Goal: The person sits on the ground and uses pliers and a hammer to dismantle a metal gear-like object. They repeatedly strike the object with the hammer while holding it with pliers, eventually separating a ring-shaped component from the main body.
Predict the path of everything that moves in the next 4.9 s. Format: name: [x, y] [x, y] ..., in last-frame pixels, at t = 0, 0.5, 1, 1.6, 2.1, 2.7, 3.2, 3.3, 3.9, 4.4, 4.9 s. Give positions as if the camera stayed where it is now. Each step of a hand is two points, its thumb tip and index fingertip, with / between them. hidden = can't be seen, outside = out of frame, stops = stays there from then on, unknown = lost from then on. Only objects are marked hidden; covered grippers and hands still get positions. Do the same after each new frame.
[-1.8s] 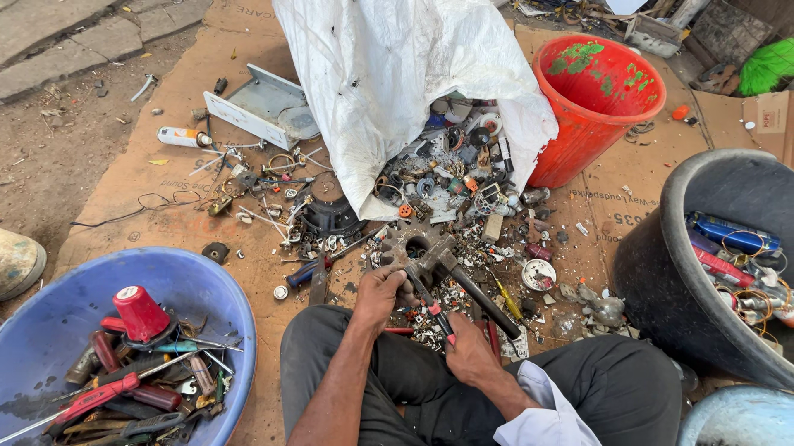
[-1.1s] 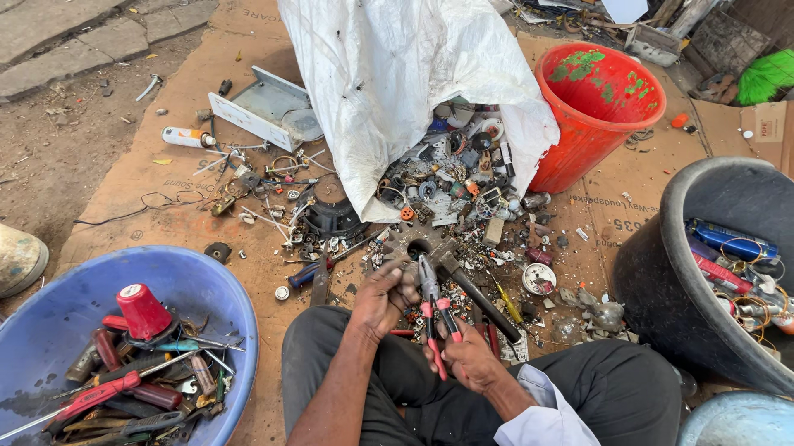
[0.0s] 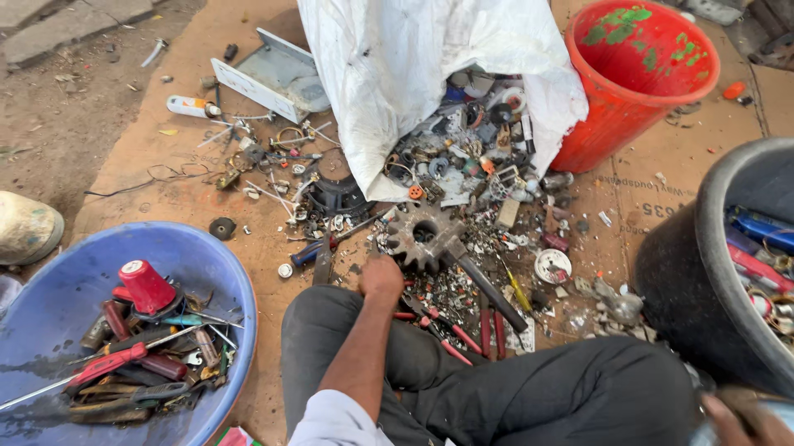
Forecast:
metal hammer: [478, 278] [478, 278] [469, 262] [468, 256] [464, 259] [462, 257] [461, 263] [462, 262] [486, 243] [474, 252] [474, 244]
ring-shaped socket component: hidden hidden hidden hidden hidden [405, 230] [405, 230] [405, 230] [422, 249] stops
left hand: [389, 264]/[383, 266] [384, 257]/[381, 258] [380, 204]/[374, 200] [435, 181]/[435, 179] [438, 145]/[429, 146] [375, 218]/[362, 214] [394, 228]/[387, 226] [391, 224]/[385, 228] [413, 242]/[411, 238] [413, 248]/[411, 250] [413, 252]/[411, 247]
right hand: [694, 383]/[704, 382] [575, 338]/[584, 316] [476, 285]/[481, 261] [475, 278]/[482, 269] [470, 279]/[478, 266] [468, 285]/[477, 269] [464, 289]/[477, 278] [462, 289]/[475, 281] [480, 265]/[485, 267] [471, 268]/[478, 267] [469, 264]/[480, 258]

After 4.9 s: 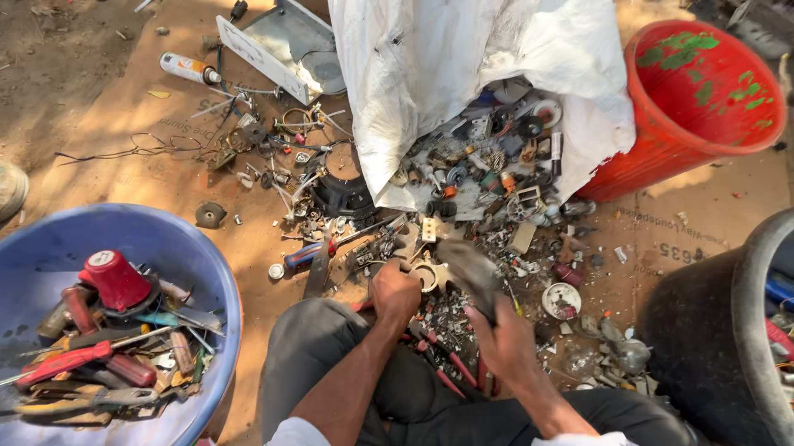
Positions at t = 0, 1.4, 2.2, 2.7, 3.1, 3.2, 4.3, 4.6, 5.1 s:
metal hammer: [479, 287] [528, 305] [461, 308] [499, 313] [472, 288] [486, 290] [466, 303] [503, 290] [474, 301]
ring-shaped socket component: [423, 276] [428, 281] [432, 287] [433, 283] [434, 274] [439, 279] [439, 279] [450, 286] [443, 281]
left hand: [408, 278]/[406, 272] [422, 280]/[414, 280] [421, 284]/[423, 277] [421, 284]/[423, 284] [433, 284]/[420, 290] [431, 287]/[421, 294] [435, 277]/[431, 273] [438, 287]/[436, 288] [440, 275]/[438, 276]
right hand: [471, 310]/[482, 302] [498, 322]/[496, 320] [460, 317]/[475, 315] [474, 328]/[486, 326] [466, 313]/[479, 313] [476, 316]/[484, 318] [469, 324]/[486, 327] [491, 319]/[491, 326] [472, 322]/[491, 327]

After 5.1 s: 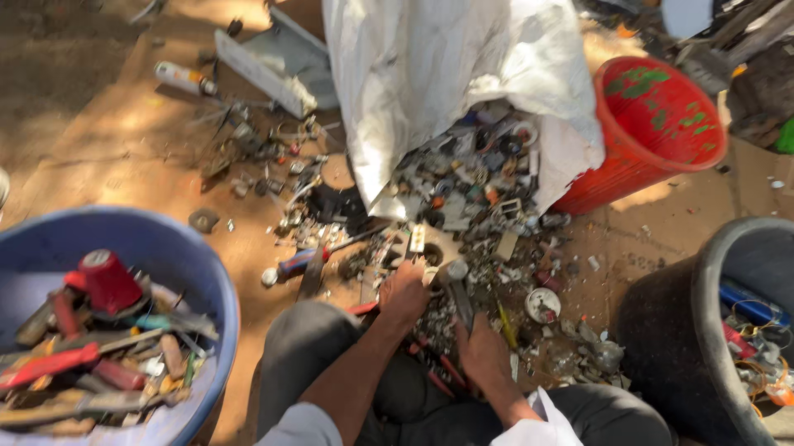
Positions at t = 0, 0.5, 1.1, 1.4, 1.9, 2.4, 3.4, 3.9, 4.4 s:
metal hammer: [460, 295] [599, 343] [524, 276] [459, 291] [596, 342] [493, 275] [540, 312] [475, 292] [499, 318]
ring-shaped socket component: [431, 278] [436, 278] [438, 285] [431, 277] [436, 281] [438, 281] [435, 282] [437, 284] [449, 294]
left hand: [428, 272]/[426, 274] [421, 275]/[424, 276] [423, 281]/[426, 281] [422, 278]/[423, 275] [422, 281]/[422, 280] [430, 286]/[419, 271] [396, 259]/[392, 258] [429, 283]/[426, 278] [441, 289]/[439, 290]
right hand: [459, 314]/[476, 320] [533, 340]/[539, 315] [504, 312]/[503, 310] [467, 313]/[481, 316] [547, 347]/[529, 320] [484, 302]/[494, 306] [516, 324]/[504, 311] [474, 302]/[476, 323] [464, 310]/[479, 293]

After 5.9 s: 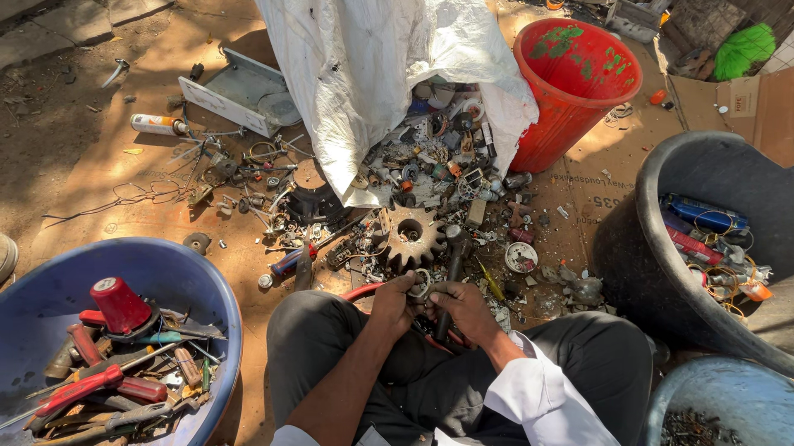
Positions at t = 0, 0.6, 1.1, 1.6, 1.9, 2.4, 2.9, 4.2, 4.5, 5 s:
ring-shaped socket component: [419, 284] [425, 287] [429, 288] [427, 288] [430, 287] [436, 277] [441, 277] [702, 227] hidden hidden
left hand: [409, 272]/[418, 280] [417, 269]/[427, 277] [419, 271]/[427, 277] [421, 271]/[425, 284] [428, 275]/[428, 289] [429, 276]/[435, 282] [433, 278]/[439, 284] [414, 266]/[412, 265] [385, 231]/[380, 230] [419, 264]/[420, 260]
right hand: [433, 296]/[427, 293] [442, 281]/[433, 288] [437, 285]/[430, 285] [433, 289]/[434, 277] [435, 293]/[432, 282] [447, 273]/[446, 276] [450, 273]/[448, 278] [603, 237]/[586, 238] [437, 281]/[438, 279] [436, 270]/[434, 255]

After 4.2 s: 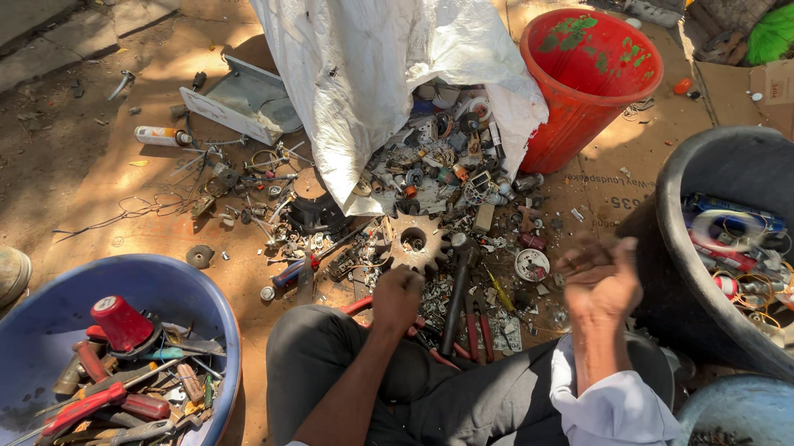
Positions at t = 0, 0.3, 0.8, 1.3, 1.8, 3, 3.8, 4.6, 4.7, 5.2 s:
metal hammer: [460, 286] [460, 286] [460, 286] [460, 288] [461, 280] [423, 267] [433, 261] [430, 255] [436, 254] [439, 269]
cream ceramic terminal block: hidden hidden [426, 280] [396, 266] [395, 267] [395, 265] [395, 256] [393, 252] [393, 253] [415, 273]
left hand: [415, 277]/[414, 275] [385, 240]/[381, 239] [419, 275]/[421, 270] [389, 261]/[387, 258] [393, 271]/[385, 249] [390, 267]/[377, 248] [384, 267]/[379, 245] [382, 267]/[379, 248] [383, 269]/[385, 251] [403, 281]/[408, 269]
right hand: [613, 243]/[594, 244] [439, 292]/[441, 289] [437, 280]/[435, 265] [452, 283]/[462, 274] [449, 296]/[455, 294] [425, 288]/[434, 263] [432, 285]/[440, 263] [431, 277]/[438, 265] [435, 275]/[435, 273] [428, 279]/[431, 265]

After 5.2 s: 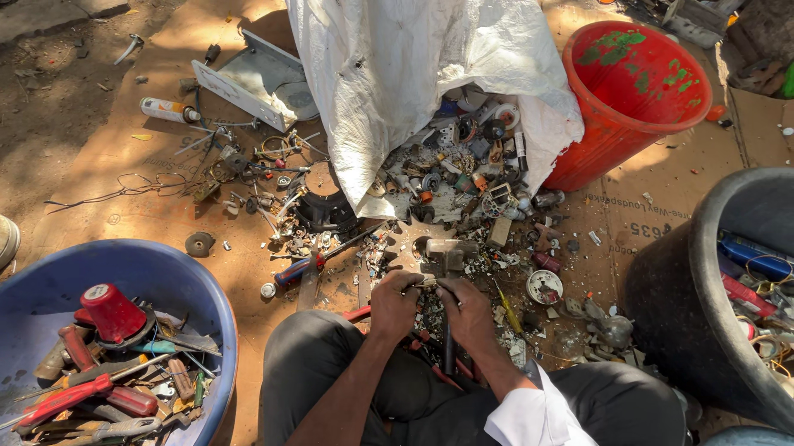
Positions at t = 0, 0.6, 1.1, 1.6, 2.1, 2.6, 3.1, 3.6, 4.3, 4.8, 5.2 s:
cream ceramic terminal block: [428, 282] [441, 290] [442, 292] [444, 310] hidden hidden hidden hidden hidden hidden hidden
left hand: [415, 289]/[421, 278] [439, 296]/[439, 285] [440, 289]/[442, 291] [445, 301]/[448, 305] [388, 253]/[394, 254] [417, 279]/[425, 278] [452, 308]/[463, 308] [391, 261]/[395, 253] [387, 294]/[385, 291] [410, 284]/[411, 295] [410, 272]/[418, 278]
right hand: [442, 291]/[446, 276] [449, 298]/[444, 282] [447, 296]/[446, 290] [451, 315]/[457, 317] [450, 377]/[449, 376] [461, 329]/[462, 321] [455, 323]/[449, 329] [553, 356]/[551, 349] [590, 386]/[589, 354] [433, 305]/[436, 284] [430, 304]/[428, 301]

